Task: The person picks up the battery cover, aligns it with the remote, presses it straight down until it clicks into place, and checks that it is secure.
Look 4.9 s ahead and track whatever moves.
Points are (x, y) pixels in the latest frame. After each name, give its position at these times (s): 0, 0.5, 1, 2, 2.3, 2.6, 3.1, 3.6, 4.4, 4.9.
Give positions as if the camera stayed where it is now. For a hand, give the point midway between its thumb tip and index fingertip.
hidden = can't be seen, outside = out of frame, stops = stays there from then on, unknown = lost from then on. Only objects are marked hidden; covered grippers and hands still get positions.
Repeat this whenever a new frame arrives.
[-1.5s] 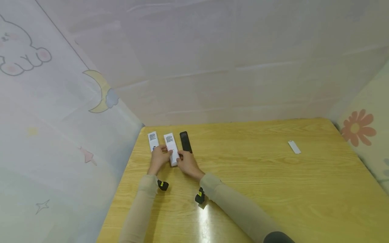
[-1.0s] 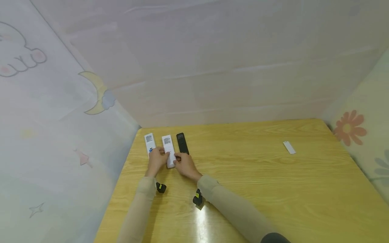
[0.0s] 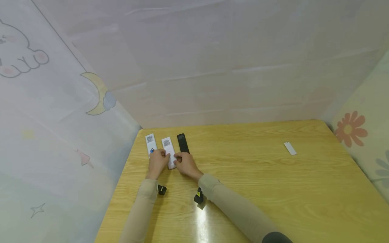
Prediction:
left hand: (171, 154) (171, 154) (169, 151) (161, 148) (159, 147) (157, 148) (155, 149) stops
right hand: (177, 159) (181, 155) (195, 147) (220, 142) (227, 140) (232, 139) (242, 138) (254, 137) (273, 132) (281, 133)

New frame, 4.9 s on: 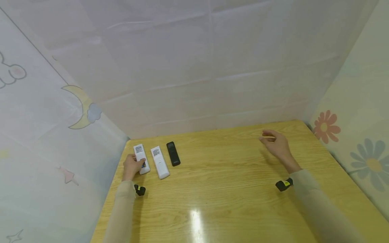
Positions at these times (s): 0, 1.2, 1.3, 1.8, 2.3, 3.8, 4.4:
right hand: (266, 135) (275, 137) (276, 138) (277, 141) (279, 146) stops

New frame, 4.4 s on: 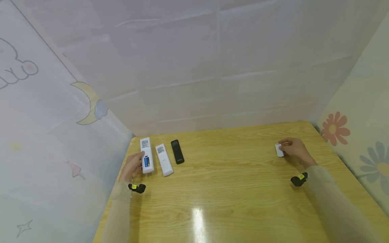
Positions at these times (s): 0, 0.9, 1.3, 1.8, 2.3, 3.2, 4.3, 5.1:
white remote control: (146, 155) (154, 154) (157, 153) (161, 152) (164, 151) (171, 149) (177, 146) (182, 145)
white battery cover: (279, 150) (279, 146) (279, 145) (276, 144) (272, 142) (266, 141) (257, 140) (251, 141)
left hand: (147, 153) (154, 150) (158, 149) (161, 148) (164, 146) (171, 144) (178, 141) (183, 140)
right hand: (284, 146) (285, 141) (286, 139) (283, 138) (278, 136) (272, 135) (263, 134) (257, 134)

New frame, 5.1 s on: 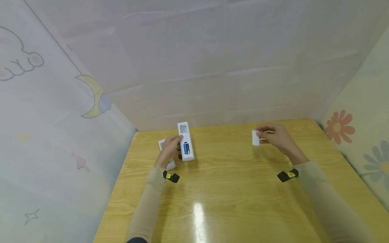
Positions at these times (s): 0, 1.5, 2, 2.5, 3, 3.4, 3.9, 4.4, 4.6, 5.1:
white remote control: (185, 141) (194, 141) (197, 141) (197, 141) (199, 143) (201, 142) (203, 143) (208, 144) (209, 144) (211, 145)
white battery cover: (255, 138) (246, 137) (243, 137) (242, 137) (240, 138) (239, 138) (236, 140) (234, 142) (233, 142) (230, 143)
left hand: (186, 136) (195, 135) (198, 136) (199, 136) (200, 137) (202, 137) (205, 138) (209, 139) (210, 138) (213, 140)
right hand: (261, 131) (252, 132) (249, 131) (247, 132) (245, 133) (244, 132) (241, 134) (239, 136) (238, 137) (235, 138)

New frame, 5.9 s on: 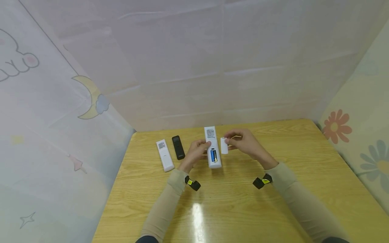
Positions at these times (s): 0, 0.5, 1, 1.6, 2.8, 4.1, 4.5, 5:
white battery cover: (224, 145) (223, 147) (221, 149) (220, 150) (218, 153) stops
right hand: (229, 140) (228, 141) (227, 142) (226, 143) (224, 146) stops

